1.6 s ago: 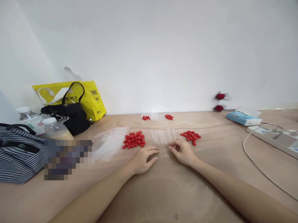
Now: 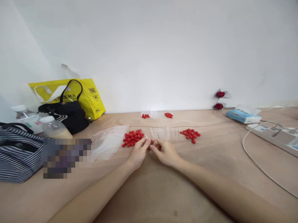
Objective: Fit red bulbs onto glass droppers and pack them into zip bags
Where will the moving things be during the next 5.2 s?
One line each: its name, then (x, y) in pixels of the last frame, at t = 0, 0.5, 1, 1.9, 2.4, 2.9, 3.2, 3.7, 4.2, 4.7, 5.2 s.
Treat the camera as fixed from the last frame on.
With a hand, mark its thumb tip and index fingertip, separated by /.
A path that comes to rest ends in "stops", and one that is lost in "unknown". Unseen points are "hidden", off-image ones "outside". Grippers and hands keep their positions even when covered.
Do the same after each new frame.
clear glass dropper tube: (148, 139) (149, 142) (152, 145) (157, 146) (159, 148) stops
red rubber bulb: hidden hidden (189, 134) (167, 146) (167, 149) (167, 150) (166, 150) (166, 148) (167, 147) stops
left hand: (151, 138)/(153, 142) (149, 145)/(154, 141) (152, 147)/(156, 145) (155, 147)/(160, 146) (154, 148)/(161, 147) (154, 149)/(161, 148) (154, 150)/(162, 148) (158, 149)/(161, 146) (159, 149)/(159, 148) stops
right hand: (151, 147)/(153, 151) (193, 133)/(193, 133) (188, 133)/(188, 133) (167, 148)/(164, 147) (165, 149)/(165, 151) (165, 151)/(164, 151) (164, 152)/(162, 151) (166, 150)/(163, 148) (165, 149)/(164, 149) (164, 149)/(163, 150) (165, 151)/(165, 147)

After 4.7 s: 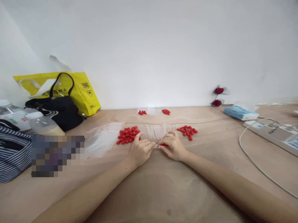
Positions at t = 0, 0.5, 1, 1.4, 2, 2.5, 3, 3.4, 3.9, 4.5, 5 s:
clear glass dropper tube: (156, 146) (156, 145) (155, 146) (156, 144) (161, 140) (178, 131) (177, 133) stops
red rubber bulb: (163, 145) (164, 144) (163, 145) (164, 143) (168, 127) (178, 121) (175, 123) (175, 123) stops
clear glass dropper tube: hidden hidden hidden hidden hidden hidden hidden hidden (166, 131) (147, 134) (151, 139)
left hand: (156, 146)/(155, 147) (155, 146)/(156, 146) (155, 146)/(155, 146) (155, 146)/(156, 145) (157, 150)/(158, 142) (154, 147)/(156, 145) (154, 147)/(157, 146) (154, 147)/(156, 147) (155, 148)/(157, 149) (148, 133)/(152, 136) (150, 142)/(154, 139)
right hand: (159, 146)/(159, 147) (161, 149)/(161, 145) (160, 148)/(159, 148) (161, 145)/(161, 145) (166, 129)/(167, 123) (175, 123)/(176, 122) (173, 124)/(175, 122) (169, 126)/(171, 127) (165, 129)/(167, 132) (152, 141)/(154, 143) (179, 129)/(180, 130)

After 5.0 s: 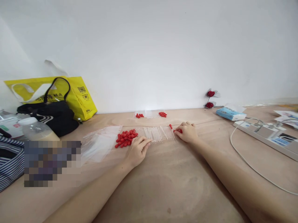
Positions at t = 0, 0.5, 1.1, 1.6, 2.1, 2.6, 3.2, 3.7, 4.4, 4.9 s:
clear glass dropper tube: (149, 141) (151, 143) (152, 145) (154, 147) stops
red rubber bulb: (179, 131) (175, 126) (162, 143) (163, 146) (162, 148) (162, 147) (164, 149) (163, 150) (163, 150) (164, 145)
left hand: (149, 144)/(153, 141) (150, 145)/(153, 144) (151, 146)/(154, 145) (152, 148)/(155, 147) (152, 149)/(156, 149) (152, 149)/(156, 146) (152, 149)/(154, 152) stops
right hand: (176, 131)/(177, 132) (173, 130)/(173, 130) (160, 146)/(158, 145) (159, 147)/(158, 148) (159, 150)/(158, 150) (160, 148)/(158, 147) (161, 150)/(160, 150) (160, 152)/(160, 151) (160, 152)/(159, 151) (161, 150)/(160, 143)

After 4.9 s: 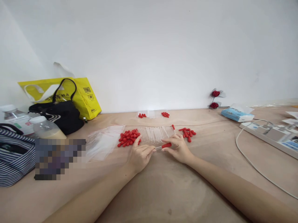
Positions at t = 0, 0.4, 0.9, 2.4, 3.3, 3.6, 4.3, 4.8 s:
clear glass dropper tube: (157, 148) (164, 141) (177, 134) hidden (179, 136) (179, 136) hidden hidden
red rubber bulb: (166, 146) (172, 128) (174, 126) hidden (175, 128) stops
clear glass dropper tube: hidden hidden hidden (173, 134) (153, 144) (153, 145) (154, 146) (155, 147)
red rubber bulb: hidden hidden hidden hidden hidden (184, 129) (163, 144) (163, 146)
left hand: (154, 149)/(156, 150) (156, 151)/(157, 142) (155, 151)/(157, 145) (155, 149)/(156, 147) (152, 146)/(155, 144) (152, 147)/(155, 145) (152, 147)/(155, 146) (152, 148)/(155, 147)
right hand: (162, 150)/(162, 143) (171, 130)/(171, 125) (174, 124)/(176, 123) (173, 131)/(174, 136) (185, 128)/(184, 127) (182, 127)/(183, 129) (163, 146)/(159, 145) (161, 148)/(159, 149)

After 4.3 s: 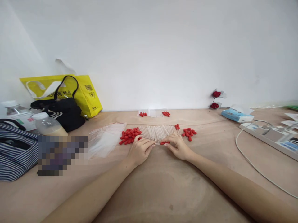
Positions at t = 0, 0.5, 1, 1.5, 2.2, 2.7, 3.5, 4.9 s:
clear glass dropper tube: (156, 144) (156, 145) (157, 146) (156, 148) (157, 145) (173, 133) (176, 134) (177, 134)
red rubber bulb: (164, 142) (164, 144) (164, 146) (164, 147) (166, 143) (174, 121) (174, 126) (174, 126)
left hand: (154, 145)/(156, 144) (154, 146)/(156, 146) (155, 148)/(156, 148) (155, 148)/(156, 149) (156, 147)/(157, 145) (155, 146)/(157, 139) (155, 146)/(156, 145) (147, 139)/(149, 136)
right hand: (164, 144)/(161, 143) (162, 146)/(160, 147) (162, 149)/(161, 148) (161, 150)/(159, 149) (163, 146)/(163, 143) (172, 125)/(172, 121) (175, 129)/(176, 131) (181, 129)/(182, 131)

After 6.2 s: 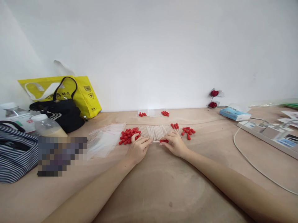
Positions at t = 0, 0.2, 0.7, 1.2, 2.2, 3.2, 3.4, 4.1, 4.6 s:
clear glass dropper tube: (154, 142) (154, 142) (155, 143) (155, 144) (156, 144) (156, 146) (156, 145) (161, 135) (173, 132)
red rubber bulb: (163, 141) (163, 142) (163, 142) (163, 144) (164, 144) (162, 146) (163, 144) (171, 124) (172, 124)
left hand: (149, 143)/(155, 141) (148, 143)/(154, 141) (148, 143)/(155, 142) (149, 145)/(155, 144) (151, 145)/(156, 145) (152, 148)/(158, 147) (153, 147)/(158, 145) (153, 146)/(155, 136) (153, 145)/(155, 142)
right hand: (161, 144)/(161, 143) (161, 144)/(160, 143) (161, 145)/(160, 144) (161, 146)/(159, 146) (160, 149)/(159, 142) (161, 147)/(158, 147) (161, 146)/(158, 143) (169, 125)/(167, 119) (171, 124)/(172, 120)

